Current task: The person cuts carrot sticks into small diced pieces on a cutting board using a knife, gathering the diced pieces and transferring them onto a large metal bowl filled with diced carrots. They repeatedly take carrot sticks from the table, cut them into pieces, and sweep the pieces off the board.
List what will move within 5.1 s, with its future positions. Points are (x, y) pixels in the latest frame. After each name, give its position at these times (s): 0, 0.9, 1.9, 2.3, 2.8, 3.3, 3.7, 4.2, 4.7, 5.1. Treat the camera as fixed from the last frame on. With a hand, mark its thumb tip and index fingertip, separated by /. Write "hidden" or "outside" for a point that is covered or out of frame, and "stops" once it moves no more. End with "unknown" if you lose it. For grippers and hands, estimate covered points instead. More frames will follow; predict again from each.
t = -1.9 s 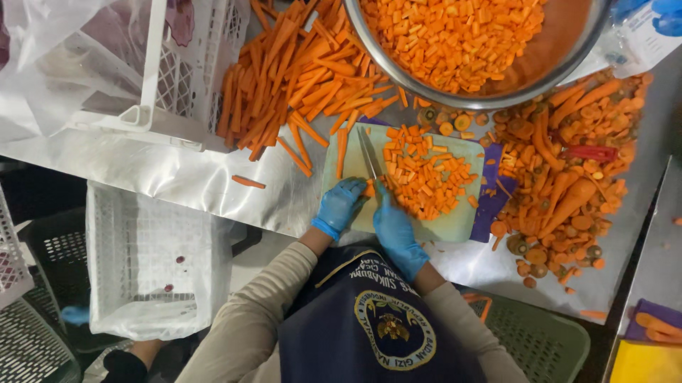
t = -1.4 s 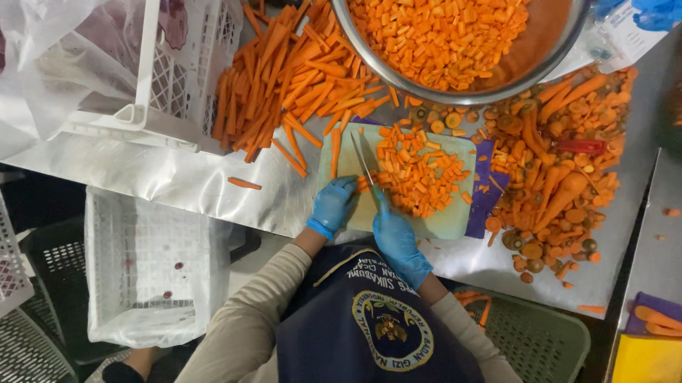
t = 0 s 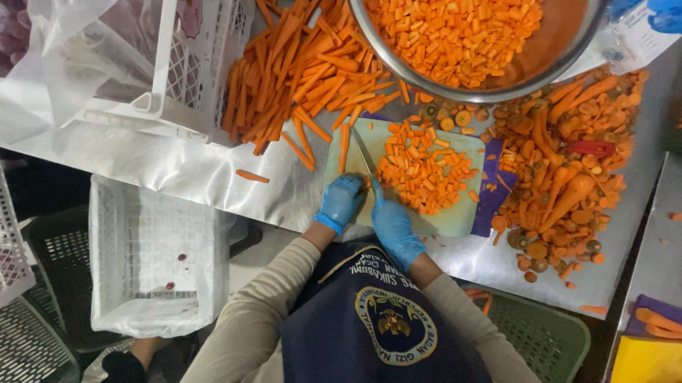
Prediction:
kitchen knife: (369, 170) (385, 176) (388, 176) (387, 174) (382, 171) (382, 166) (385, 172) (386, 171) (390, 173) (382, 173)
thick carrot stick: (344, 149) (343, 146) (309, 124) (325, 141) (353, 169) (355, 164) (356, 160) (353, 160) (357, 160) (326, 140)
bunch of thin carrot sticks: (308, 132) (308, 132) (307, 121) (317, 149) (364, 182) (363, 182) (368, 186) (367, 185) (371, 182) (364, 184)
left hand: (364, 192)/(365, 181) (350, 168)/(341, 156) (313, 135)/(309, 98) (320, 161)/(313, 125) (372, 190)/(372, 158) (371, 181)/(371, 161) (364, 179)/(361, 151) (366, 194)/(377, 170) (361, 185)/(369, 164) (347, 187)/(347, 168)
right hand: (378, 206)/(378, 176) (390, 215)/(397, 190) (393, 211)/(400, 184) (392, 212)/(398, 186) (390, 210)/(395, 186) (387, 207)/(395, 181) (390, 207)/(398, 180) (391, 211)/(398, 182) (394, 211)/(401, 183) (387, 213)/(395, 186)

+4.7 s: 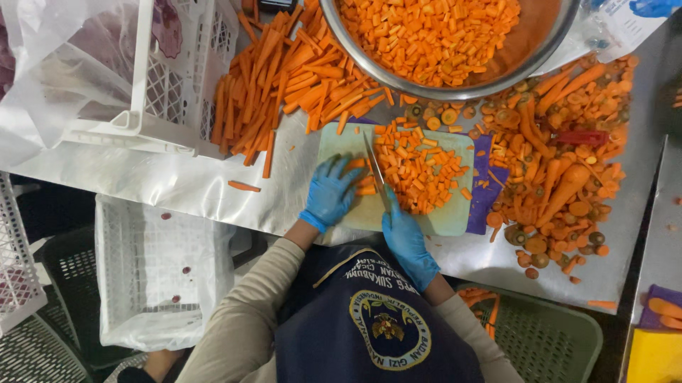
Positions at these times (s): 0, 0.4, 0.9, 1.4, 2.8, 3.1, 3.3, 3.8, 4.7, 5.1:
kitchen knife: (379, 178) (371, 178) (362, 174) (363, 177) (363, 174) (351, 185) (347, 187) (350, 183) (369, 190) (361, 191)
thick carrot stick: (344, 166) (313, 149) (313, 149) (313, 149) (313, 149) (313, 149) (313, 149) (311, 149) (354, 186) (354, 184)
bunch of thin carrot sticks: (359, 187) (352, 190) (350, 193) (351, 195) (350, 196) (344, 199) (343, 200) hidden hidden hidden
left hand: (350, 191)/(356, 169) (336, 194)/(335, 175) (347, 202)/(348, 191) (356, 203)/(357, 191) (352, 210)/(347, 190) (348, 207)/(344, 193) (347, 206)/(347, 191) (306, 152)/(305, 138) (365, 204)/(347, 181) (364, 201)/(349, 183)
right hand: (385, 215)/(391, 187) (379, 218)/(385, 190) (377, 210)/(373, 181) (374, 210)/(371, 183) (371, 208)/(374, 183) (366, 219)/(364, 196) (365, 217)/(359, 188) (363, 216)/(364, 190) (382, 223)/(382, 201) (381, 223)/(375, 197)

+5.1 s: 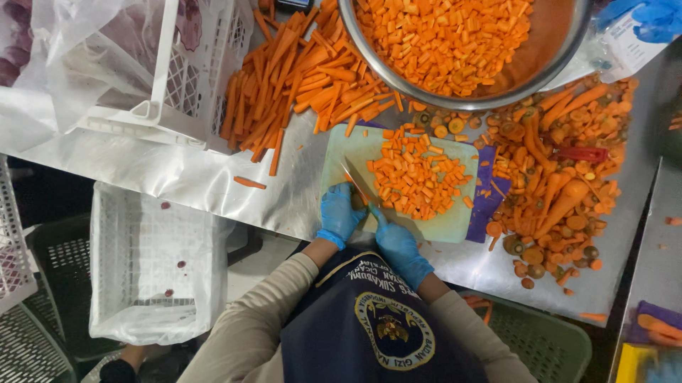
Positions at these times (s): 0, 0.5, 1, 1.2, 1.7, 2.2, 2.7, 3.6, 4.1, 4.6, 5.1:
kitchen knife: (364, 196) (372, 195) (373, 194) (377, 197) (373, 194) (370, 183) (366, 180) (351, 192) (374, 173) (375, 172) (368, 178)
small bunch of carrot sticks: hidden hidden hidden hidden hidden hidden hidden (260, 137) (272, 127) (319, 167) (342, 181)
left hand: (367, 206)/(354, 188) (369, 205)/(350, 181) (365, 192)/(348, 171) (364, 192)/(349, 166) (349, 210)/(350, 199) (346, 211)/(347, 198) (352, 208)/(355, 195) (282, 148)/(251, 120) (277, 128)/(270, 103) (314, 190)/(305, 167) (335, 196)/(337, 168)
right hand: (382, 229)/(377, 202) (380, 227)/(381, 206) (379, 225)/(381, 206) (386, 232)/(391, 212) (382, 230)/(386, 208) (377, 212)/(380, 188) (377, 212)/(374, 186) (364, 221)/(362, 195) (382, 201)/(383, 176) (382, 204)/(385, 177) (381, 208)/(379, 184)

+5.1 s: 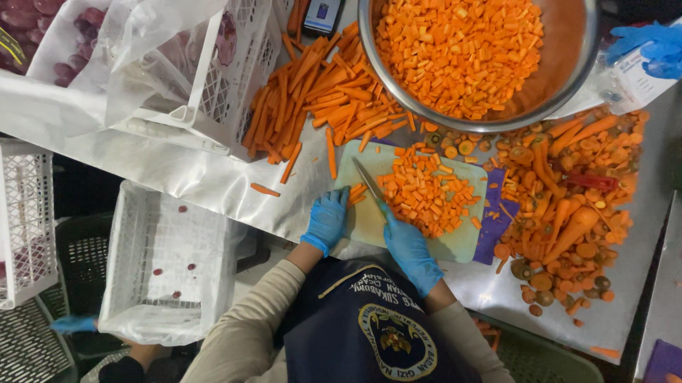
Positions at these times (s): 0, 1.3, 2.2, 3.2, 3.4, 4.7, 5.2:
kitchen knife: (376, 196) (368, 185) (373, 186) (363, 191) (361, 193) (348, 194) (355, 201)
small bunch of carrot sticks: (351, 197) (356, 200) (360, 202) (356, 204) (354, 204) (344, 212) (351, 213)
left hand: (343, 211)/(347, 185) (345, 216)/(350, 201) (354, 213)/(356, 201) (359, 211)/(358, 205) (358, 212)/(356, 206) (347, 220)/(347, 209) (356, 219)/(353, 212)
right hand: (387, 226)/(387, 202) (378, 224)/(377, 196) (378, 215)/(380, 193) (377, 229)/(373, 201) (372, 229)/(371, 201) (361, 225)/(358, 198) (372, 236)/(365, 208)

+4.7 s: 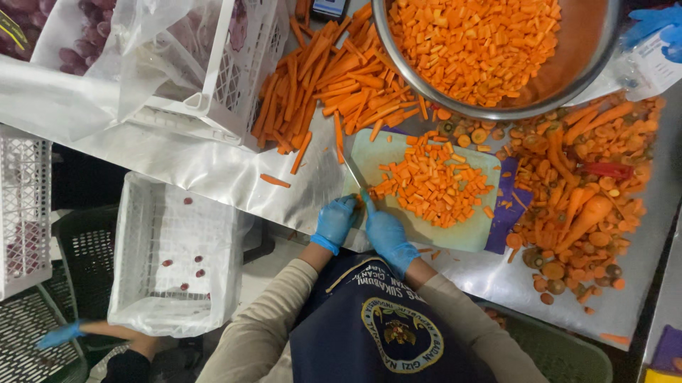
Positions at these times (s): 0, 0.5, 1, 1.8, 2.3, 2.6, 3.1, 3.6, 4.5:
kitchen knife: (359, 185) (367, 193) (382, 191) (540, 208) stops
heap of diced carrots: (434, 182) (434, 182) (438, 183) (429, 183) (422, 187) (416, 186) (423, 186) (421, 186) (428, 188)
small bunch of carrot sticks: (355, 203) (362, 204) (372, 203) hidden hidden hidden hidden hidden hidden
left hand: (359, 211)/(358, 200) (367, 210)/(364, 203) (374, 212)/(370, 197) (432, 132)/(438, 118) (412, 149)/(415, 138) (393, 153)/(394, 139) (385, 163)/(387, 149) (348, 167)/(354, 166) (347, 214)/(342, 196)
right hand: (372, 216)/(369, 189) (383, 227)/(376, 199) (390, 221)/(397, 207) (477, 178)/(478, 164) (439, 163)/(441, 151) (438, 142)/(435, 134) (446, 182)/(443, 166) (458, 165)/(463, 146) (491, 205)/(498, 190)

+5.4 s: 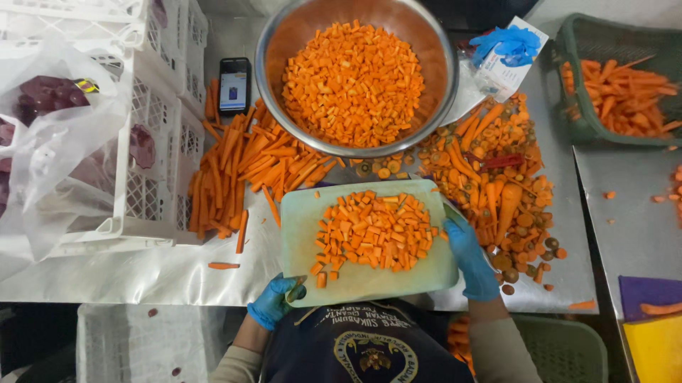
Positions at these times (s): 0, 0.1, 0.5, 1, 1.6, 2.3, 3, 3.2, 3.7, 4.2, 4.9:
kitchen knife: (460, 220) (460, 220) (460, 220) (460, 220) (460, 220) (450, 217) (391, 230) (396, 231) (399, 229) (387, 221) (381, 228)
pale green cutting board: (369, 242) (370, 241) (378, 114) (355, 136) (296, 215) (352, 238) (354, 230) stops
heap of diced carrots: (375, 231) (375, 230) (367, 86) hidden hidden hidden hidden hidden hidden hidden hidden
short thin carrot stick: hidden hidden hidden hidden hidden (318, 186) (313, 181) (312, 179) (309, 176) (330, 196) (329, 195)
small carrot stick: hidden hidden hidden hidden hidden hidden hidden hidden (301, 173) (328, 223) (363, 234)
left hand: (299, 280)/(303, 282) (296, 278)/(300, 279) (278, 106)/(286, 109) (270, 185)/(268, 191) (208, 287)/(216, 274) (292, 271)/(296, 271) (291, 223)/(291, 216) (324, 181)/(316, 177) (312, 177)/(311, 174) (338, 225)/(335, 210) (364, 233)/(356, 221)
right hand: (445, 219)/(441, 212) (453, 220)/(446, 205) (457, 82)/(444, 78) (442, 90)/(442, 87) (405, 177)/(413, 171) (455, 240)/(466, 220) (398, 246)/(404, 231) (399, 250)/(406, 234) (401, 254)/(409, 241) (395, 246)/(398, 229) (387, 255)/(393, 239)

